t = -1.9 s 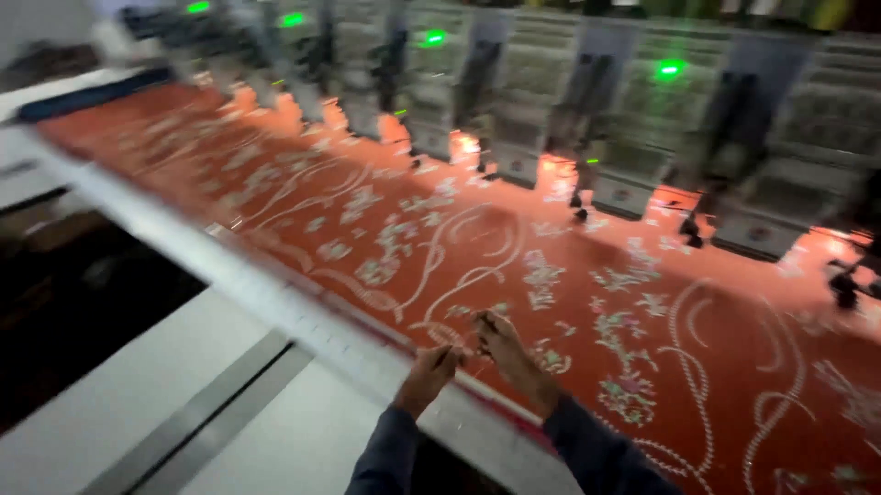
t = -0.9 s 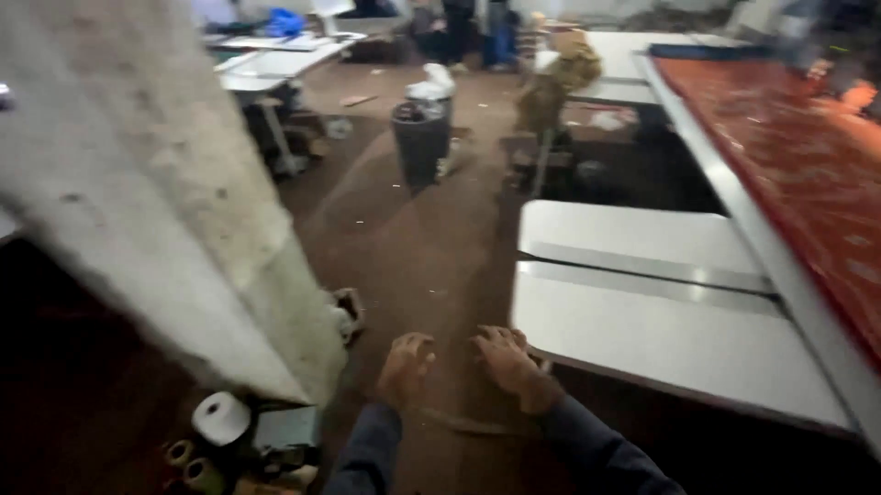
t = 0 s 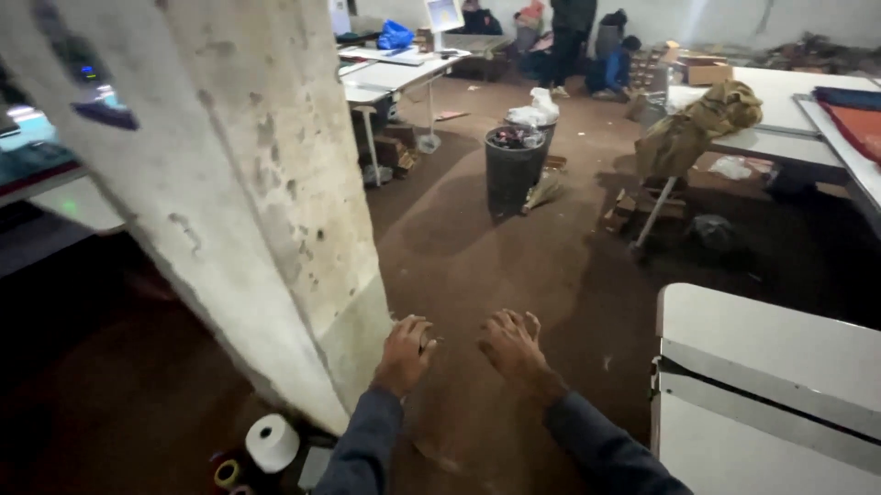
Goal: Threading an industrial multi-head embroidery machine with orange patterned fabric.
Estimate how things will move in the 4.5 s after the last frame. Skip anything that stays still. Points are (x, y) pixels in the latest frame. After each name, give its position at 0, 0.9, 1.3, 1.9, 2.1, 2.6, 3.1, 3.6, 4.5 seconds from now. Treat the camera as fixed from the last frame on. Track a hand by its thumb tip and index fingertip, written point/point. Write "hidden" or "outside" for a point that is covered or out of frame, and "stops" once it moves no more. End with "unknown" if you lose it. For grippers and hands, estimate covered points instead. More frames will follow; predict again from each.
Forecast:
left hand: (433, 343)/(430, 328) (563, 282)/(567, 266) (651, 283)/(657, 274) (830, 352)/(854, 353) outside outside outside outside outside
right hand: (480, 345)/(483, 327) (626, 292)/(639, 289) (707, 315)/(730, 322) outside outside outside outside outside unknown

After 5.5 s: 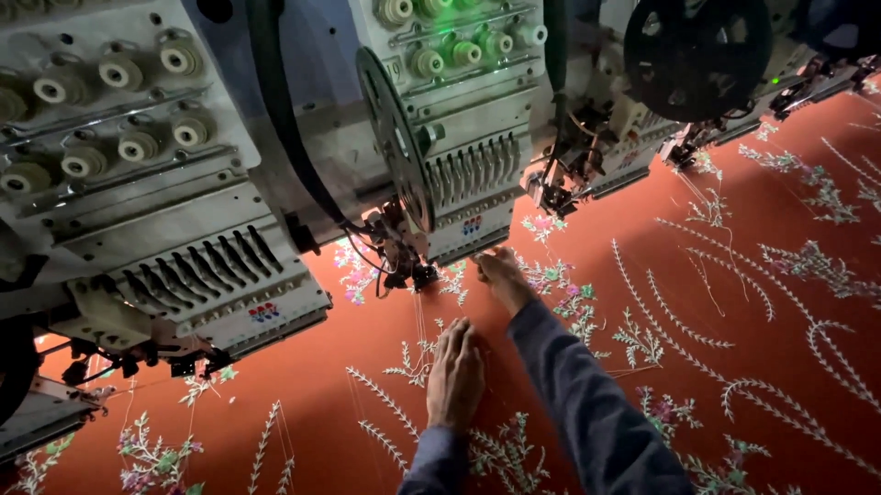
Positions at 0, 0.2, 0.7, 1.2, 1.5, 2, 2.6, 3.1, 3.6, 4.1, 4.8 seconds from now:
thin pale embroidery thread strands: (476, 296) (476, 297) (485, 348) (481, 307) (481, 312) (476, 306) (480, 341) (480, 306) (475, 305) (475, 309) (482, 335)
left hand: (480, 349)/(474, 325) (474, 352)/(471, 325) (474, 302)/(483, 307) (490, 343)/(489, 339) (488, 336)/(487, 337) (482, 333)/(486, 329) (466, 319)/(478, 318) (486, 334)/(485, 336) (474, 337)/(483, 329) (474, 330)/(481, 322) (475, 338)/(476, 329)
right hand: (474, 256)/(472, 249) (477, 259)/(501, 249) (485, 355)/(490, 336) (476, 260)/(490, 264) (469, 265)/(476, 264) (472, 274)/(492, 264) (487, 348)/(490, 337) (467, 257)/(479, 263) (454, 257)/(451, 244) (475, 277)/(498, 265) (492, 307)/(496, 304)

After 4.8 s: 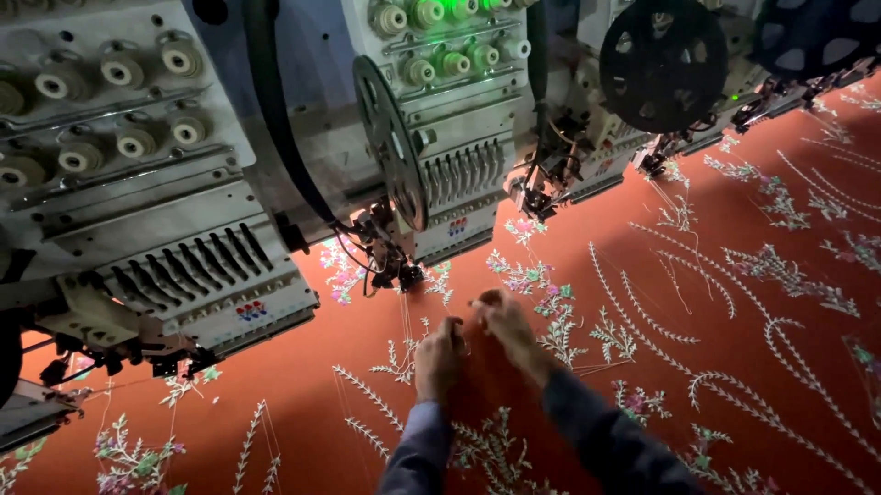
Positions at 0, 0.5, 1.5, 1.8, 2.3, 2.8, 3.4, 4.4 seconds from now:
thin pale embroidery thread strands: (465, 330) (456, 311) (465, 333) (463, 331) (461, 335) (464, 335) (460, 341) (444, 316)
left hand: (458, 333)/(459, 325) (460, 333)/(459, 330) (457, 332)/(459, 329) (456, 337)/(454, 334) (451, 335)/(449, 328) (451, 332)/(453, 325) (440, 306)/(448, 306) (448, 330)/(446, 328)
right hand: (475, 303)/(478, 300) (443, 267)/(444, 270) (472, 311)/(472, 297) (436, 269)/(446, 274) (422, 264)/(427, 255) (432, 271)/(452, 262) (458, 339)/(469, 320) (425, 266)/(444, 262)

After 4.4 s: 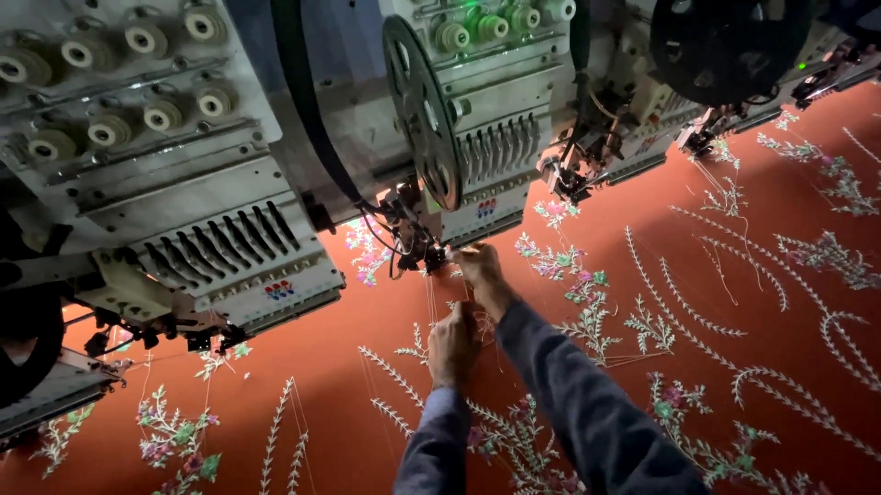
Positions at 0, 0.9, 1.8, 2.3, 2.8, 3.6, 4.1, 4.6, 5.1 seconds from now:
thin pale embroidery thread strands: (469, 302) (488, 331) (493, 323) stops
left hand: (474, 318)/(471, 316) (471, 304)/(485, 297) (485, 352)/(502, 357) (483, 348)/(494, 340) (480, 358)/(496, 340) (475, 354)/(489, 340) (477, 356)/(492, 346) (477, 359)/(487, 358) (477, 355)/(488, 343)
right hand: (450, 251)/(470, 247) (489, 345)/(504, 335) (494, 250)/(501, 255) (503, 222)/(492, 222) (496, 248)/(512, 262) (484, 230)/(479, 226) (497, 243)/(493, 220) (493, 257)/(485, 255) (475, 233)/(486, 234)

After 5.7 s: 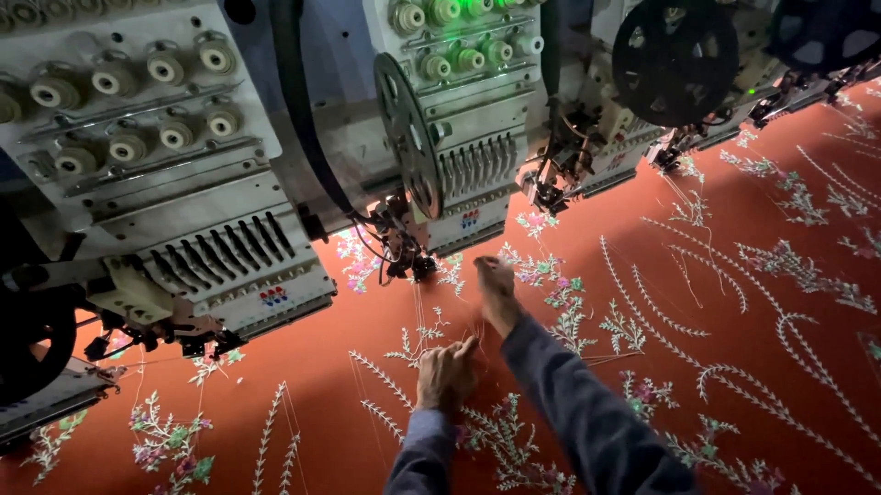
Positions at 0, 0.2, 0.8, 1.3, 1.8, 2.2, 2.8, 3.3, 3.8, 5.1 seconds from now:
thin pale embroidery thread strands: (478, 327) (473, 324) (472, 316) (473, 321) (476, 323) (474, 320) (474, 323) (478, 325) (471, 320) (463, 337)
right hand: (476, 259)/(478, 258) (461, 254)/(462, 263) (458, 235)/(449, 239) (464, 242)/(454, 238) (454, 258)/(450, 263) (458, 251)/(477, 260) (452, 248)/(454, 241) (460, 273)/(456, 279) (453, 256)/(446, 255) (454, 309)/(445, 301)

